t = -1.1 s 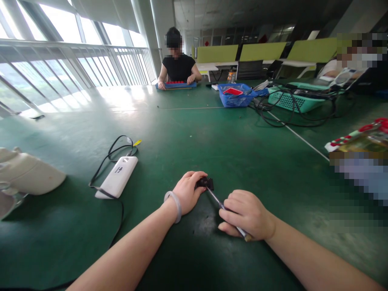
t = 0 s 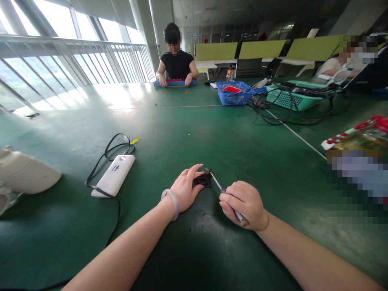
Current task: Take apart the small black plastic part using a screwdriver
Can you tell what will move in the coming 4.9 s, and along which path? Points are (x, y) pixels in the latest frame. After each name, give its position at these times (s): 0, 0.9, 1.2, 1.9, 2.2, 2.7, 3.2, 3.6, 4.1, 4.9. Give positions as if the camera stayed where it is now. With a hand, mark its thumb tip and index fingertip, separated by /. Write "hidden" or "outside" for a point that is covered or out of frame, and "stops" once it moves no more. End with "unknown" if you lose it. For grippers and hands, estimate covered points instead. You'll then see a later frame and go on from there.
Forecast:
silver screwdriver: (228, 199) (228, 204) (225, 203) (239, 178) (240, 179) (234, 181) stops
black rectangular plastic frame: (202, 181) (202, 179) (202, 181) (192, 170) stops
black plastic socket housing: (203, 182) (203, 180) (203, 181) (199, 182) (199, 182) (194, 176) (195, 177) stops
small black insert with metal pins: (208, 172) (212, 170) (212, 170) (213, 174) (212, 178) (209, 186) (205, 193) hidden hidden (196, 177)
left hand: (200, 185)/(204, 165) (200, 185)/(205, 173) (199, 186)/(205, 174) (188, 173)/(195, 164) (186, 174)/(196, 168) (196, 181)/(200, 169) (207, 196)/(213, 191) (193, 173)/(199, 170) (194, 175)/(200, 175) (186, 173)/(190, 162)
right hand: (221, 201)/(220, 203) (222, 204)/(222, 210) (220, 209)/(217, 209) (237, 168)/(234, 182) (240, 168)/(236, 184) (234, 170)/(231, 186) (237, 168)/(236, 187) (236, 168)/(234, 185) stops

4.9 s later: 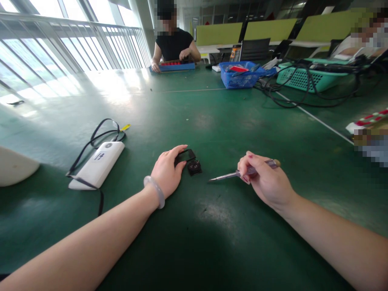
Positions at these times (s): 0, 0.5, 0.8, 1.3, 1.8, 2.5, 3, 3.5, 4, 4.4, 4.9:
silver screwdriver: (244, 172) (244, 172) (243, 177) (238, 183) (233, 194) (234, 189) (243, 177) (239, 182) (241, 183) (250, 159) (237, 162)
black rectangular plastic frame: (185, 157) (195, 165) (196, 165) (196, 166) (198, 170) (197, 170) (198, 170) (198, 170) (200, 172) (201, 167) (190, 155)
small black insert with metal pins: (194, 166) (196, 163) (197, 163) (197, 164) (199, 168) (198, 164) (204, 159) (212, 155) (212, 155) (212, 155) (207, 153)
left hand: (183, 160)/(187, 147) (193, 169)/(199, 155) (192, 170)/(199, 157) (191, 171)/(200, 155) (194, 174)/(200, 155) (194, 175)/(199, 157) (193, 175)/(201, 156) (193, 174)/(201, 157) (195, 175)/(206, 160) (194, 171)/(204, 155) (183, 161)/(193, 150)
right hand: (247, 153)/(243, 176) (247, 154)/(243, 176) (244, 169)/(239, 187) (236, 185)/(230, 193) (227, 201)/(223, 203) (229, 195)/(223, 199) (235, 176)/(229, 183) (231, 180)/(228, 190) (236, 177)/(233, 193) (250, 149)/(242, 160) (232, 160)/(227, 164)

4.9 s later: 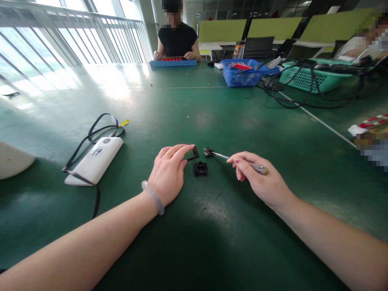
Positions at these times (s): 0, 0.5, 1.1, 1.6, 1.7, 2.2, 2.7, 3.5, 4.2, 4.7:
silver screwdriver: (239, 162) (235, 174) (240, 169) (240, 169) (240, 169) (241, 169) (244, 170) (243, 199) (236, 198) (246, 194)
black rectangular plastic frame: (190, 154) (184, 154) (184, 154) (184, 154) (182, 154) (192, 157) (201, 173) stops
small black insert with metal pins: (208, 152) (197, 165) (197, 165) (198, 168) (198, 168) (199, 171) (201, 171) (200, 172) (200, 169) (203, 167)
left hand: (183, 159)/(194, 148) (184, 167)/(202, 157) (195, 166)/(200, 160) (204, 176)/(208, 168) (197, 166)/(203, 157) (188, 162)/(199, 146) (195, 176)/(214, 160) (201, 182)/(207, 151) (199, 177)/(206, 152) (201, 180)/(206, 158)
right hand: (234, 159)/(228, 164) (231, 174)/(222, 178) (239, 165)/(229, 173) (238, 165)/(228, 173) (238, 165)/(229, 173) (239, 165)/(229, 174) (241, 166)/(231, 174) (236, 203)/(229, 209) (226, 203)/(221, 206) (236, 195)/(230, 200)

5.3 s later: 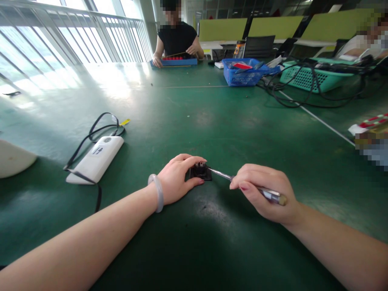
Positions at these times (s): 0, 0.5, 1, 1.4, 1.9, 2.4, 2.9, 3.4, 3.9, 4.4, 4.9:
silver screwdriver: (246, 184) (242, 185) (243, 173) (244, 179) (249, 191) (251, 185) (239, 167) (235, 171) stops
black rectangular plastic frame: (201, 174) (201, 173) (200, 174) (205, 173) (205, 173) (206, 169) (186, 153) (186, 154) (185, 156) stops
small black insert with metal pins: (201, 167) (202, 165) (206, 159) (207, 156) (207, 156) (207, 156) (205, 156) (193, 163) (199, 164) hidden hidden
left hand: (202, 178)/(206, 162) (202, 179)/(205, 156) (201, 179)/(207, 154) (201, 179)/(208, 155) (202, 179)/(207, 159) (203, 176)/(208, 159) (183, 158)/(188, 148) (195, 166)/(198, 161) (198, 166)/(203, 158) (201, 175)/(213, 173) (206, 184)/(217, 173)
right hand: (239, 185)/(233, 192) (234, 189)/(227, 192) (239, 168)/(231, 179) (236, 173)/(230, 184) (238, 185)/(233, 198) (254, 193)/(236, 191) (235, 167)/(227, 170) (233, 174)/(223, 174) stops

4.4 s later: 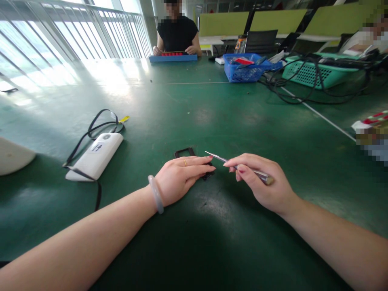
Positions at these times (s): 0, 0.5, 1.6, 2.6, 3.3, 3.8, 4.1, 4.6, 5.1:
silver screwdriver: (238, 167) (238, 167) (246, 163) (251, 207) (251, 207) (254, 201) (259, 200) (250, 202) (249, 195)
black rectangular plastic frame: (184, 154) (184, 154) (208, 168) (207, 171) stops
left hand: (202, 172)/(214, 170) (207, 181)/(218, 170) (211, 180)/(214, 160) (207, 179)/(210, 162) (207, 179)/(210, 161) (206, 179)/(209, 163) (207, 178)/(209, 163) (205, 178)/(208, 163) (206, 178)/(204, 157)
right hand: (236, 168)/(226, 168) (236, 167)/(226, 169) (244, 161)/(232, 163) (236, 210)/(235, 212) (236, 207)/(236, 211) (243, 198)/(239, 207) (244, 194)/(243, 206) (240, 206)/(236, 209) (241, 200)/(235, 204)

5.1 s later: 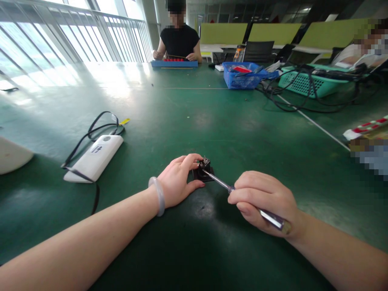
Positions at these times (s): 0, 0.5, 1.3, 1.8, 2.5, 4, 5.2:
silver screwdriver: (244, 199) (251, 189) (237, 198) (265, 180) (266, 164) (228, 168) (229, 168)
black rectangular plastic frame: (204, 175) (204, 175) (203, 175) (202, 165) (187, 161) stops
small black insert with metal pins: (204, 165) (230, 154) (230, 154) (230, 154) (225, 153) (196, 165) hidden
left hand: (204, 182)/(202, 161) (204, 181)/(204, 167) (202, 182)/(204, 168) (201, 172)/(201, 159) (187, 164)/(194, 154) (192, 166)/(200, 160) (212, 184)/(209, 176)
right hand: (237, 203)/(231, 207) (241, 184)/(235, 195) (227, 202)/(226, 208) (260, 174)/(252, 184) (262, 153)/(252, 169) (224, 174)/(216, 167) (224, 172)/(218, 168)

